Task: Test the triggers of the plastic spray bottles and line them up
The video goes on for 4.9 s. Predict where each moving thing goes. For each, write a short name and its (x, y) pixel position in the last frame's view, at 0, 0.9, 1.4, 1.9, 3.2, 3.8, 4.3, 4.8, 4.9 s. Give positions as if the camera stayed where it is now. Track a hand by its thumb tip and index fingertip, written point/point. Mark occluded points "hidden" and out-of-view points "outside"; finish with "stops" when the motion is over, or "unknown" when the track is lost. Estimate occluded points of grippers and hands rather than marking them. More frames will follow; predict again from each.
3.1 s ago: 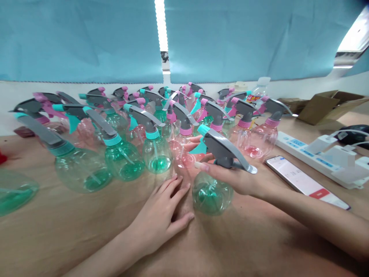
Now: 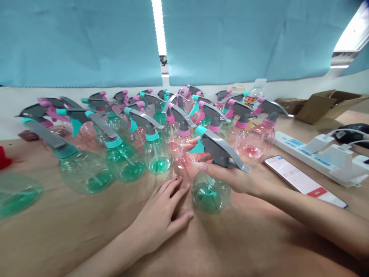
green spray bottle with grey and teal head: (213, 182) (216, 183) (208, 184) (130, 228) (29, 200) (43, 179) stops
green spray bottle with grey and teal head: (82, 168) (82, 168) (82, 168) (82, 168) (82, 168) (84, 175) (86, 175) (90, 227) (102, 236)
left hand: (190, 213)/(189, 187) (190, 213)/(190, 187) (189, 208)/(186, 178) (144, 240)/(125, 198) (24, 213)/outside (38, 194)/(12, 179) (4, 237)/outside (82, 273)/(38, 229) outside/(64, 231)
right hand: (197, 166)/(190, 149) (199, 164)/(205, 166) (190, 168)/(180, 151) (67, 232)/(74, 193) (13, 148)/(25, 137) (41, 157)/(51, 132) (39, 162)/(56, 136) (2, 238)/(26, 192) (7, 262)/(36, 209)

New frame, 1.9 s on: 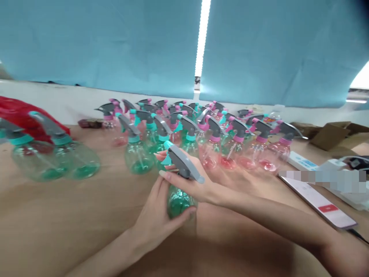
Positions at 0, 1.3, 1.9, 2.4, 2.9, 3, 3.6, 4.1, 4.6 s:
green spray bottle with grey and teal head: (182, 192) (102, 166) (109, 153) stops
green spray bottle with grey and teal head: (137, 152) (137, 152) (137, 156) (137, 156) (144, 192) (153, 200) (232, 194) (236, 180) (239, 179)
left hand: (191, 203)/(182, 171) (104, 172)/(91, 161) (110, 162)/(97, 149) (97, 183)/(89, 165) (144, 219)/(123, 181) (157, 226)/(138, 186) (247, 222)/(231, 180) (242, 203)/(232, 165) (214, 198)/(214, 184)
right hand: (161, 177)/(160, 158) (118, 127)/(121, 121) (123, 136)/(128, 121) (121, 139)/(129, 125) (124, 175)/(128, 153) (135, 185)/(140, 163) (244, 195)/(232, 166) (237, 159)/(231, 149) (235, 157)/(230, 154)

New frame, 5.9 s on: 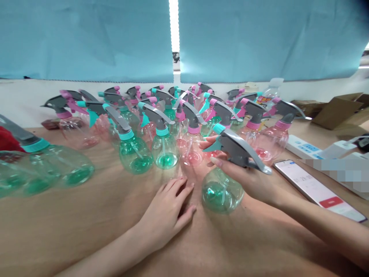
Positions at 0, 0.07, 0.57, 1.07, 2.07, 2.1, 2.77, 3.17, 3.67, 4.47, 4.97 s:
green spray bottle with grey and teal head: (224, 182) (225, 182) (224, 182) (231, 186) (228, 182) stops
right hand: (215, 162)/(209, 156) (214, 162)/(208, 156) (214, 160)/(211, 159) (219, 162)/(214, 156) (214, 163)/(204, 144) (214, 164)/(204, 144) (219, 170)/(203, 140) (216, 166)/(203, 145) (217, 167)/(207, 149) (220, 171)/(209, 158) (221, 174)/(217, 165)

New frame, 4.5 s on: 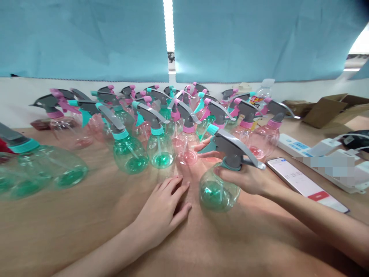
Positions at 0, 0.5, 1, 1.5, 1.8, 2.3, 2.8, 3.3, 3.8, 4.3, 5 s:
right hand: (214, 169)/(203, 157) (215, 172)/(211, 164) (216, 172)/(211, 163) (215, 171)/(210, 163) (217, 172)/(211, 162) (217, 171)/(212, 161) (215, 172)/(206, 161) (215, 173)/(210, 166) (212, 170)/(206, 154) (215, 169)/(208, 157) (212, 170)/(205, 158)

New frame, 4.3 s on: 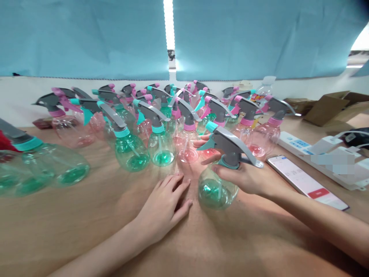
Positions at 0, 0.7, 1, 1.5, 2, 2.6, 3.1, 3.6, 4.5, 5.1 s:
right hand: (215, 166)/(208, 154) (212, 167)/(206, 156) (213, 167)/(205, 154) (214, 168)/(204, 155) (215, 168)/(213, 163) (213, 167)/(199, 151) (213, 168)/(203, 151) (216, 167)/(209, 157) (216, 169)/(214, 164) (216, 167)/(209, 155)

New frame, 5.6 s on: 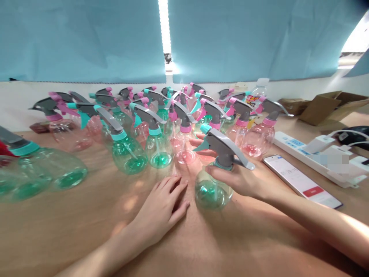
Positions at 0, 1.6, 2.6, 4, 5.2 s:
green spray bottle with grey and teal head: (215, 179) (76, 212) (92, 164) (89, 158) (89, 158)
green spray bottle with grey and teal head: (128, 151) (128, 151) (128, 151) (133, 182) hidden
right hand: (213, 167)/(204, 159) outside/(30, 202) (59, 164)/(74, 150) (92, 158)/(82, 141) unknown

